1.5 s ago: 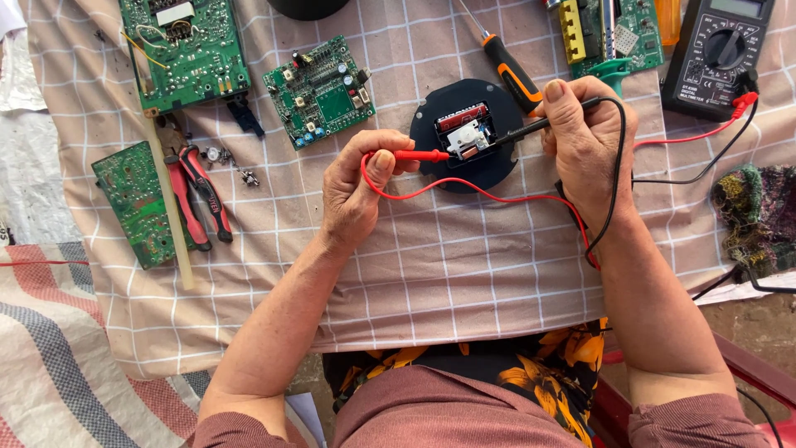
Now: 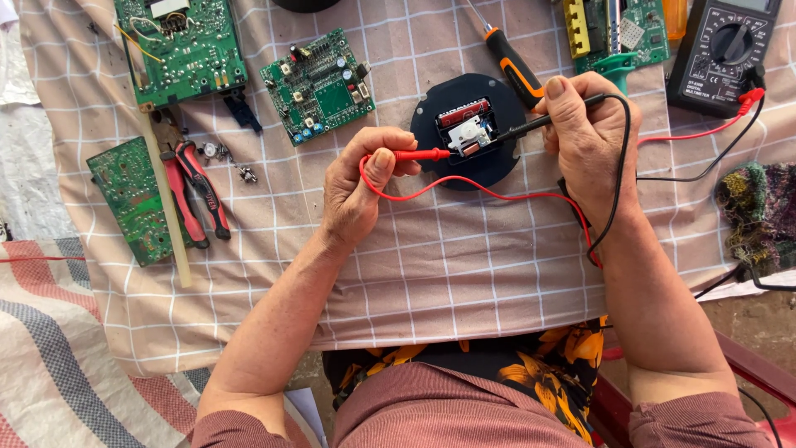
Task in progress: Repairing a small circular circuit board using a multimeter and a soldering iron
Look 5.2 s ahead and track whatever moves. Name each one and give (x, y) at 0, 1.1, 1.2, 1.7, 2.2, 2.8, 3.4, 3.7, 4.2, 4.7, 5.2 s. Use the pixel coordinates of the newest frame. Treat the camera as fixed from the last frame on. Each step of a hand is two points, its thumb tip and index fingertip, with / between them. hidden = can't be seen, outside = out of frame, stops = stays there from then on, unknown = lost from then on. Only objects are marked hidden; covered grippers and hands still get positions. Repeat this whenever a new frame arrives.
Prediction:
right hand: (555, 81)/(548, 108) (578, 74)/(564, 107) (581, 72)/(566, 101) (565, 77)/(552, 104) (560, 79)/(547, 107) (547, 87)/(538, 110) (544, 87)/(537, 110) (544, 88)/(537, 111) (545, 87)/(538, 111) (544, 88)/(537, 111) (539, 91)/(538, 112)

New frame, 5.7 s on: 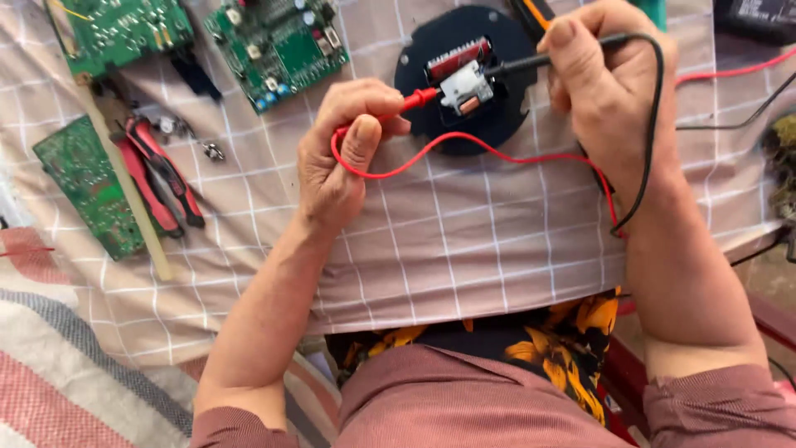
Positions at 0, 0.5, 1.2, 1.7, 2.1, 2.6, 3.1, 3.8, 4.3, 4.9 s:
red multimeter probe: (396, 108) (384, 112) (392, 117) (380, 128) (398, 143) stops
black multimeter probe: (547, 59) (572, 56) (562, 62) (585, 58) (569, 66) (565, 70) (565, 70) (566, 70) (571, 60) (567, 60)
left hand: (368, 124)/(395, 105) (354, 119)/(382, 103) (374, 128)/(394, 108) (352, 144)/(376, 119) (384, 157)/(399, 126) (394, 154)/(409, 127) (396, 154)/(410, 127) (393, 157)/(408, 131) (383, 154)/(402, 128) (393, 154)/(409, 125)
right hand: (558, 18)/(551, 53) (601, 5)/(580, 44) (577, 13)/(571, 51) outside/(602, 46) (600, 3)/(588, 49) (588, 6)/(586, 58) (587, 8)/(585, 56) (586, 8)/(584, 55) (609, 1)/(590, 42) (588, 4)/(581, 48)

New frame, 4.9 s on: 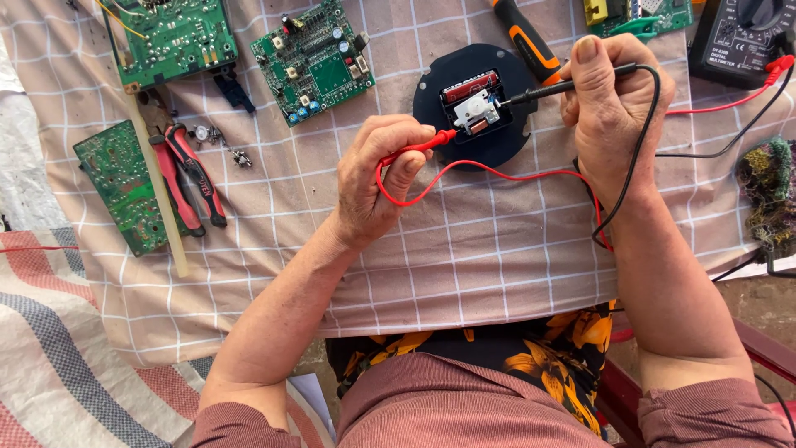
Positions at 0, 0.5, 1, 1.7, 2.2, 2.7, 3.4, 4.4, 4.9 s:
left hand: (414, 157)/(428, 133) (413, 155)/(425, 132) (408, 145)/(420, 125) (407, 147)/(419, 126) (405, 146)/(420, 127) (407, 146)/(420, 126) (432, 151)/(436, 134) stops
right hand: (584, 39)/(578, 76) (585, 42)/(571, 75) (582, 40)/(571, 77) (578, 43)/(566, 77) (575, 45)/(561, 75) (566, 48)/(555, 81) (559, 52)/(552, 83) (581, 47)/(576, 79) (557, 58)/(551, 95)

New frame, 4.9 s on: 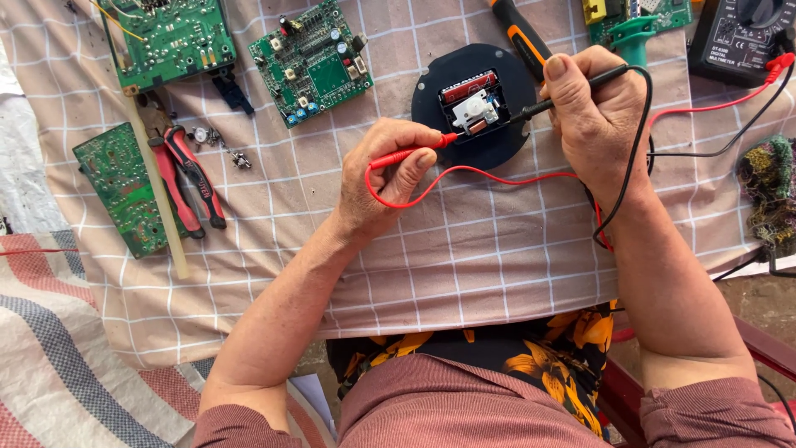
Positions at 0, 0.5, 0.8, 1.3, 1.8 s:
red multimeter probe: (414, 152) (414, 152) (378, 136) (411, 144) (429, 203)
black multimeter probe: (558, 100) (560, 97) (580, 76) (522, 146) (465, 215)
left hand: (428, 152)/(436, 140) (429, 152)/(435, 141) (389, 137)/(396, 119) (426, 170)/(425, 123) (442, 174)/(458, 150)
right hand: (556, 59)/(550, 96) (560, 55)/(560, 91) (583, 48)/(597, 64) (476, 174)/(471, 160) (468, 198)/(435, 187)

